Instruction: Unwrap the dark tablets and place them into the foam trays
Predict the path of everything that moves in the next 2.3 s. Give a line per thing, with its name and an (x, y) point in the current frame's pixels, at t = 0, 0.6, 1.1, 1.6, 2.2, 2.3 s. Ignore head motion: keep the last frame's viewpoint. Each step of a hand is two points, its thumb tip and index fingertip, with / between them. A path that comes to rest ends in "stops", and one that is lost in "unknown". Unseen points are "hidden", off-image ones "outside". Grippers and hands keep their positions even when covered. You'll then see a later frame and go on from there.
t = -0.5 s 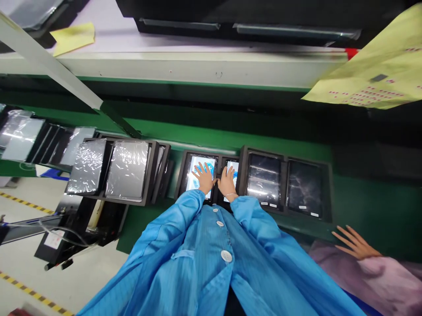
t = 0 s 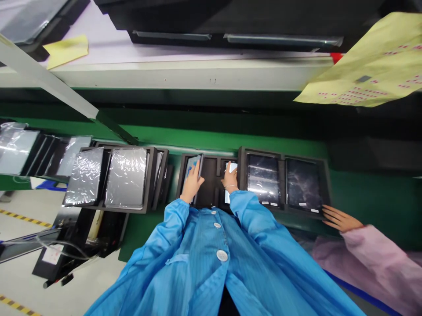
gray tablet in plastic film: (193, 176) (179, 178) (204, 180) (240, 180) (230, 151) (227, 152)
gray tablet in plastic film: (231, 180) (244, 181) (280, 193) (281, 194) (282, 197) (276, 197)
left hand: (201, 178)/(199, 161) (174, 173)/(175, 163) (190, 178)/(178, 157) (212, 191)/(218, 175) (225, 193)/(224, 169) (227, 194)/(224, 168)
right hand: (223, 180)/(231, 163) (230, 177)/(242, 159) (291, 185)/(293, 180) unknown

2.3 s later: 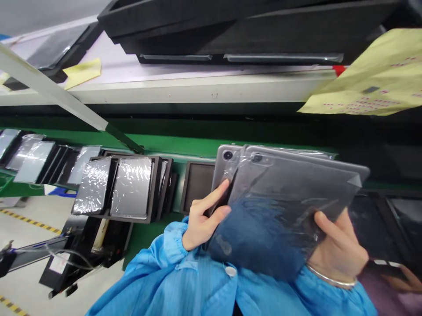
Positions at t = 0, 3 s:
gray tablet in plastic film: (229, 169) (273, 232)
gray tablet in plastic film: (284, 213) (280, 255)
left hand: (231, 210)/(227, 183) (224, 221)/(227, 212)
right hand: (311, 208)/(320, 189) (302, 272)/(303, 228)

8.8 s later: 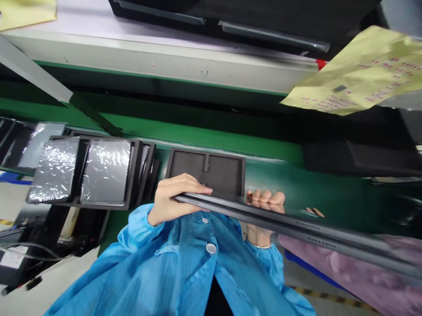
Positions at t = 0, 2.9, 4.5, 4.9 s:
gray tablet in plastic film: (277, 216) (272, 209) (219, 186) (218, 182)
gray tablet in plastic film: (277, 228) (276, 244) (304, 165) (296, 156)
left hand: (209, 212)/(212, 192) (193, 188)/(196, 168) (196, 185)/(187, 176) (194, 184)/(186, 171)

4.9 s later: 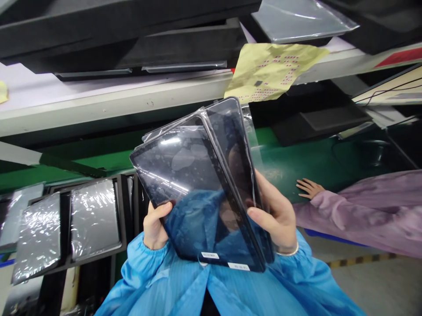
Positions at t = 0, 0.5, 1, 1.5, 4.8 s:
gray tablet in plastic film: (194, 193) (195, 191) (197, 187) (184, 189) (236, 178)
gray tablet in plastic film: (234, 154) (235, 152) (239, 144) (227, 174) (269, 165)
left hand: (171, 203)/(163, 193) (173, 199)/(164, 182) (175, 199)/(166, 182) (174, 191)/(166, 177) unknown
right hand: (247, 205)/(243, 167) (246, 200)/(245, 161) (246, 196)/(247, 160) (237, 177)/(240, 159) unknown

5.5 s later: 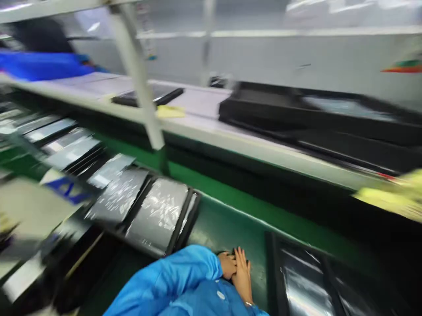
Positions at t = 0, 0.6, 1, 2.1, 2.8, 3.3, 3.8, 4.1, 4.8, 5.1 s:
foam tray with film-wrapped tablets: (138, 208) (138, 208) (138, 208) (139, 210) (143, 205) (146, 204) (144, 217) (143, 222) (149, 239) (150, 239)
left hand: (240, 277)/(243, 279) (140, 213)/(135, 203) (125, 203)/(100, 202) (109, 211)/(88, 212) unknown
right hand: (234, 272)/(234, 248) (227, 249)/(227, 237) (212, 225)/(211, 213) (172, 200)/(177, 189) (198, 200)/(195, 195) (179, 220)/(181, 211) (181, 221)/(189, 211) (181, 219)/(188, 211) (190, 226)/(197, 218) (192, 230)/(200, 220)

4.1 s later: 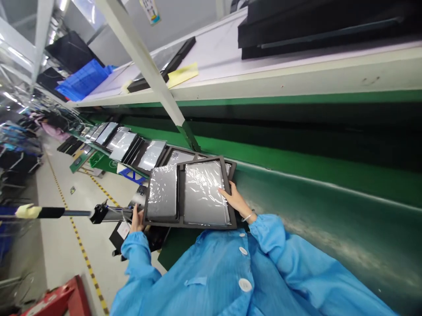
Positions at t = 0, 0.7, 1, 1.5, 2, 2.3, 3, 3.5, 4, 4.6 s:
foam tray with film-wrapped tablets: (185, 193) (191, 206) (192, 206) (184, 186) (190, 182) (183, 181) stops
left hand: (142, 201)/(152, 205) (143, 201)/(150, 208) (146, 203)/(154, 209) (151, 168)/(150, 178) (162, 168)/(160, 169) (154, 153)/(146, 147) (180, 159)/(177, 152) (179, 156)/(169, 154) (176, 155)/(168, 154) (183, 156)/(183, 154)
right hand: (219, 188)/(226, 181) (227, 195)/(235, 186) (230, 198)/(240, 188) (217, 187)/(224, 182) (220, 190)/(228, 186) (216, 179)/(227, 157) (198, 178)/(200, 165) (198, 178)/(200, 165) (196, 177)/(197, 164) (194, 174)/(196, 160)

